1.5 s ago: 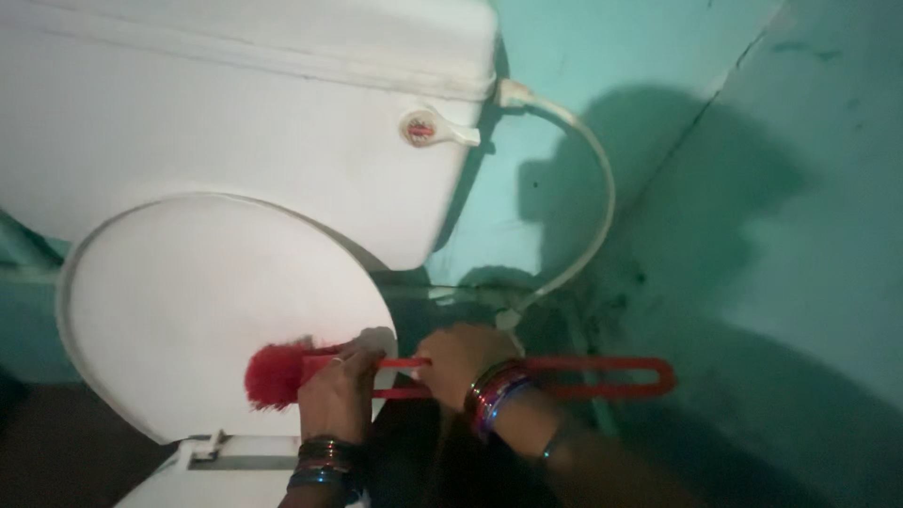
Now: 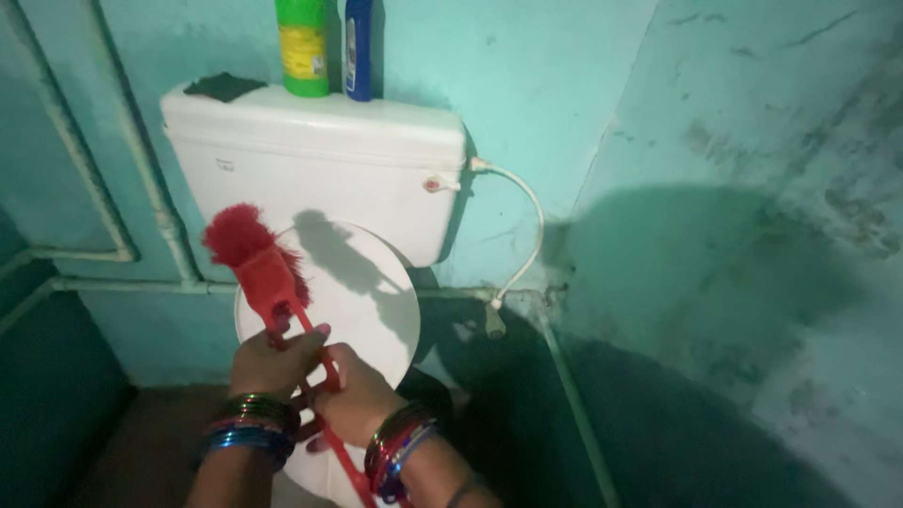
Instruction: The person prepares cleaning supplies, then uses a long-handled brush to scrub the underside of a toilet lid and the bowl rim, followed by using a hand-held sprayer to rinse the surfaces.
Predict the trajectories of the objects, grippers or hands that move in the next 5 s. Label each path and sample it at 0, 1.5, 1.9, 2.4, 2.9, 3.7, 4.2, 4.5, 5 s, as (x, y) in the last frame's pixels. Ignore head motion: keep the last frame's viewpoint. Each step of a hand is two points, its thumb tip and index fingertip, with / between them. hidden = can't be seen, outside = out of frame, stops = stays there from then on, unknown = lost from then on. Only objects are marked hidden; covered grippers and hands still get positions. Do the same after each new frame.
red long-handled toilet brush: (308, 364) (340, 418) (348, 387) (375, 361) (358, 325) (388, 297) (398, 292) (357, 291) (355, 283)
left hand: (318, 328)/(303, 332) (342, 363)/(356, 380) (349, 364)/(365, 364) (368, 369)/(370, 342) (356, 308)/(317, 307) (373, 299)/(365, 287) (380, 276)/(359, 279) (337, 296)/(328, 273) (327, 262)/(331, 269)
right hand: (317, 399)/(308, 364) (328, 392)/(324, 390) (341, 429)/(353, 365) (378, 402)/(386, 336) (362, 347)/(361, 295) (399, 286)/(367, 254) (402, 281)/(376, 251) (360, 282)/(333, 261) (352, 270)/(327, 249)

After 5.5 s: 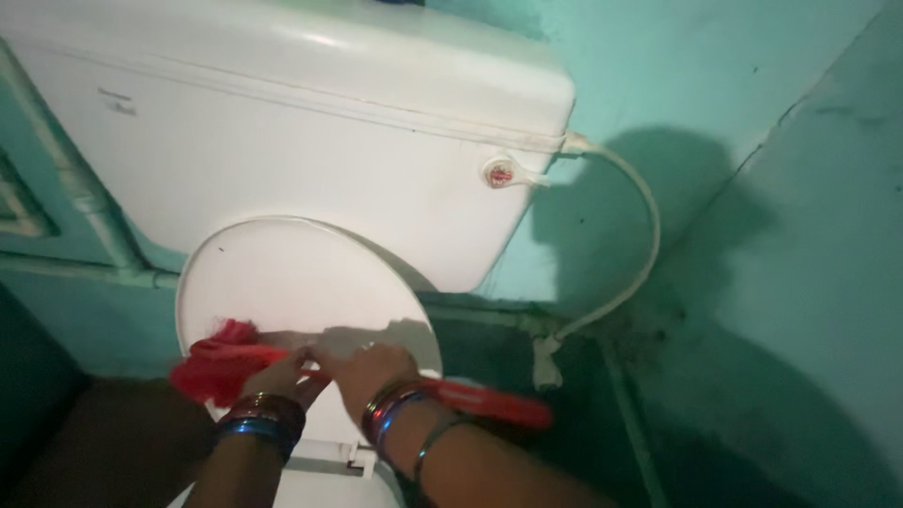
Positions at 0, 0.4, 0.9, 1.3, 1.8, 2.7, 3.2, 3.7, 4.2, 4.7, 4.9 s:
red long-handled toilet brush: (353, 381) (399, 320) (373, 362) (433, 371) (456, 403) (400, 322) (455, 340) (510, 357) (435, 355) (381, 459) outside
left hand: (257, 331)/(236, 344) (362, 287)/(352, 298) (345, 312)/(333, 327) (360, 316)/(349, 330) (388, 332)/(376, 354) (367, 285)/(343, 315) (406, 294)/(389, 327) (452, 299)/(418, 337) (395, 346)/(378, 314) (388, 406)/(359, 411) (377, 453)/(352, 448)
right hand: (347, 383)/(310, 346) (418, 322)/(365, 274) (379, 383)/(341, 330) (433, 405)/(385, 348) (442, 426)/(401, 380) (436, 347)/(391, 286) (481, 352)/(435, 297) (514, 366)/(475, 310) (448, 364)/(415, 316) outside/(416, 473) outside

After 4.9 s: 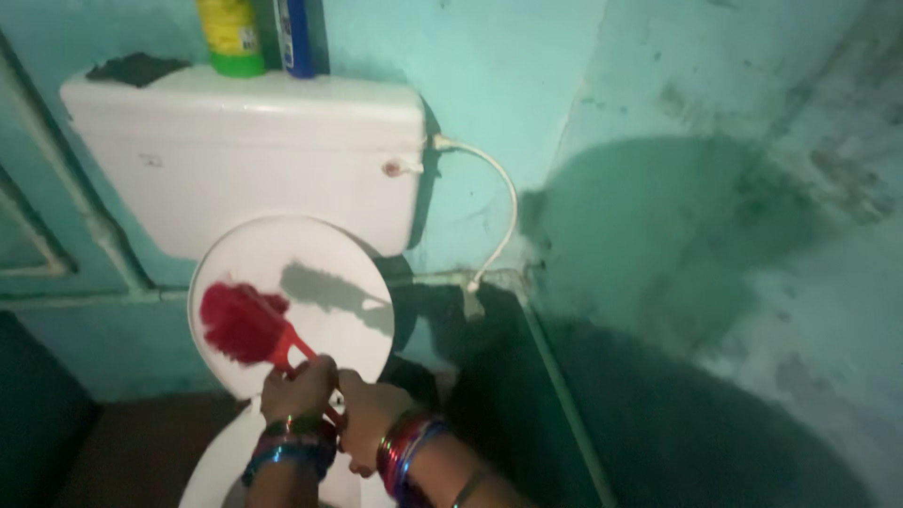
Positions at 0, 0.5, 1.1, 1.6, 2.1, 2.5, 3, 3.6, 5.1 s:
red long-handled toilet brush: (322, 392) (329, 442) (301, 481) (318, 500) outside outside outside outside outside
left hand: (329, 362)/(315, 369) (335, 398)/(326, 396) (308, 421)/(307, 432) (332, 442)/(325, 443) (373, 455)/(372, 463) (453, 502)/(416, 492) outside outside outside
right hand: (348, 461)/(344, 400) (332, 490)/(329, 453) (298, 507)/(315, 467) outside/(319, 491) outside/(388, 507) outside outside outside outside

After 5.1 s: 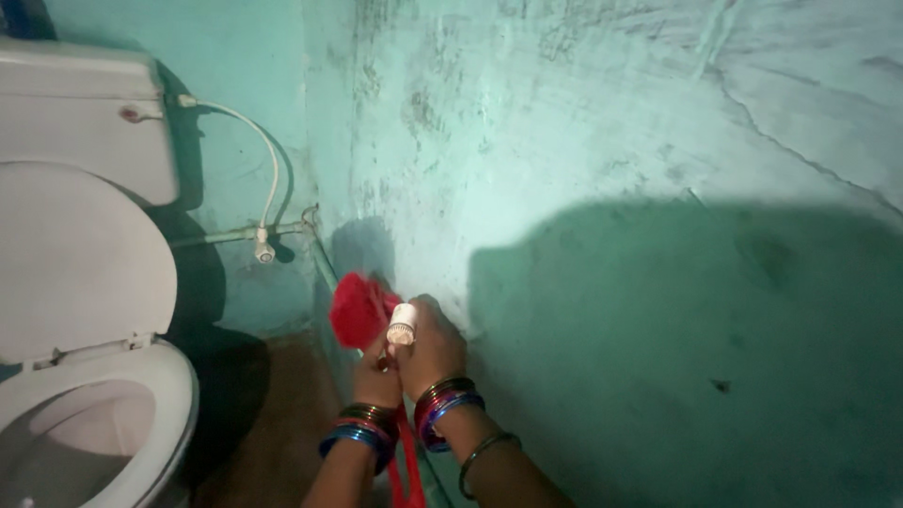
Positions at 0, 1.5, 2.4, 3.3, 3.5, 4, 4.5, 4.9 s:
red long-handled toilet brush: (392, 395) (85, 405) (80, 435) (105, 377) (88, 374) (85, 367) (94, 370) (106, 357)
white hand-held sprayer: (404, 339) outside (34, 281) (69, 214) (19, 208) (43, 218) (87, 240) (58, 244)
left hand: (401, 344)/(395, 328) (105, 357)/(124, 390) (50, 423)/(76, 428) (94, 338)/(105, 339) (84, 343)/(77, 349) (66, 333)/(75, 340) (69, 340)/(81, 343) (80, 317)/(87, 320)
right hand: (398, 340)/(413, 310) (170, 320)/(99, 413) (124, 262)/(110, 297) (112, 214)/(108, 241) (74, 212)/(68, 240) (92, 215)/(89, 243) (127, 237)/(132, 262) (95, 239)/(95, 268)

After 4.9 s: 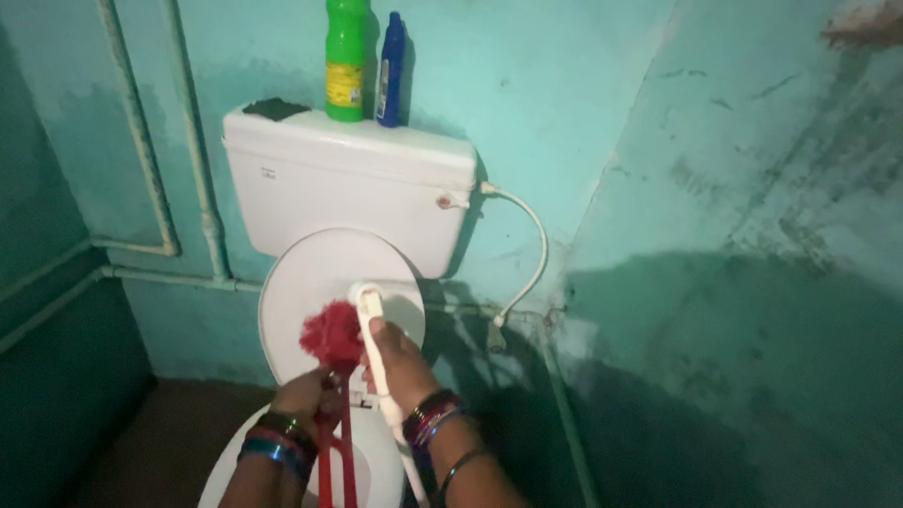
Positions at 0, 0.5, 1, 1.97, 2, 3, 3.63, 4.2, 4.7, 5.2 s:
red long-handled toilet brush: (334, 421) (338, 391) (332, 438) (320, 453) (321, 453) (301, 442) (315, 441) (292, 446) (313, 424) (305, 424)
white hand-held sprayer: (377, 350) (389, 336) (412, 346) (386, 390) (387, 390) (380, 395) (402, 383) (412, 341) (419, 335) (389, 336)
left hand: (323, 370)/(330, 376) (350, 337)/(321, 323) (357, 368)/(348, 357) (335, 392)/(331, 369) (336, 394)/(331, 372) (329, 432)/(321, 390) (330, 412)/(337, 403) (296, 404)/(313, 406) (324, 371)/(332, 378) (307, 371)/(316, 375)
right hand: (377, 319)/(361, 339) (389, 306)/(375, 322) (413, 313)/(398, 335) (377, 356)/(374, 390) (375, 359)/(373, 394) (372, 363)/(370, 403) (394, 348)/(384, 380) (417, 313)/(399, 331) (423, 307)/(407, 324) (390, 309)/(377, 329)

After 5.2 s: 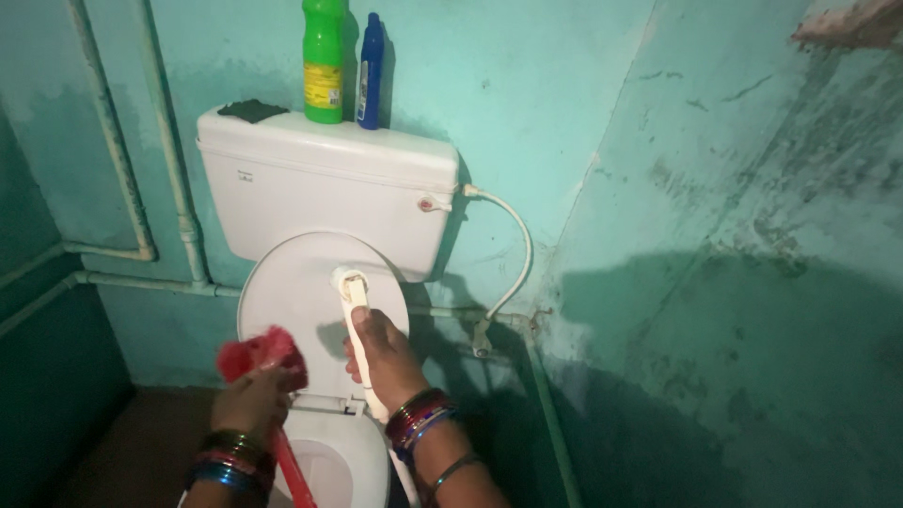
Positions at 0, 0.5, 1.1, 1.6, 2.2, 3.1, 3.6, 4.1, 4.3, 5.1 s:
red long-handled toilet brush: (277, 430) (309, 410) (349, 405) (363, 411) (343, 422) (373, 418) (341, 429) (342, 431) (354, 437) (387, 435)
white hand-held sprayer: (360, 339) (366, 339) (401, 338) (421, 353) (389, 365) (412, 351) (375, 357) (373, 369) (377, 365) (418, 367)
left hand: (279, 375)/(288, 379) (328, 328)/(339, 348) (383, 350)/(389, 348) (388, 360)/(396, 351) (364, 342)/(377, 347) (392, 343)/(402, 339) (346, 350)/(363, 339) (349, 338)/(350, 375) (356, 334)/(357, 361) (389, 352)/(401, 346)
right hand: (359, 311)/(348, 331) (368, 312)/(357, 331) (401, 314)/(390, 340) (419, 327)/(416, 352) (388, 329)/(370, 351) (411, 324)/(399, 335) (374, 330)/(366, 344) (364, 331)/(346, 350) (371, 332)/(360, 355) (417, 325)/(395, 340)

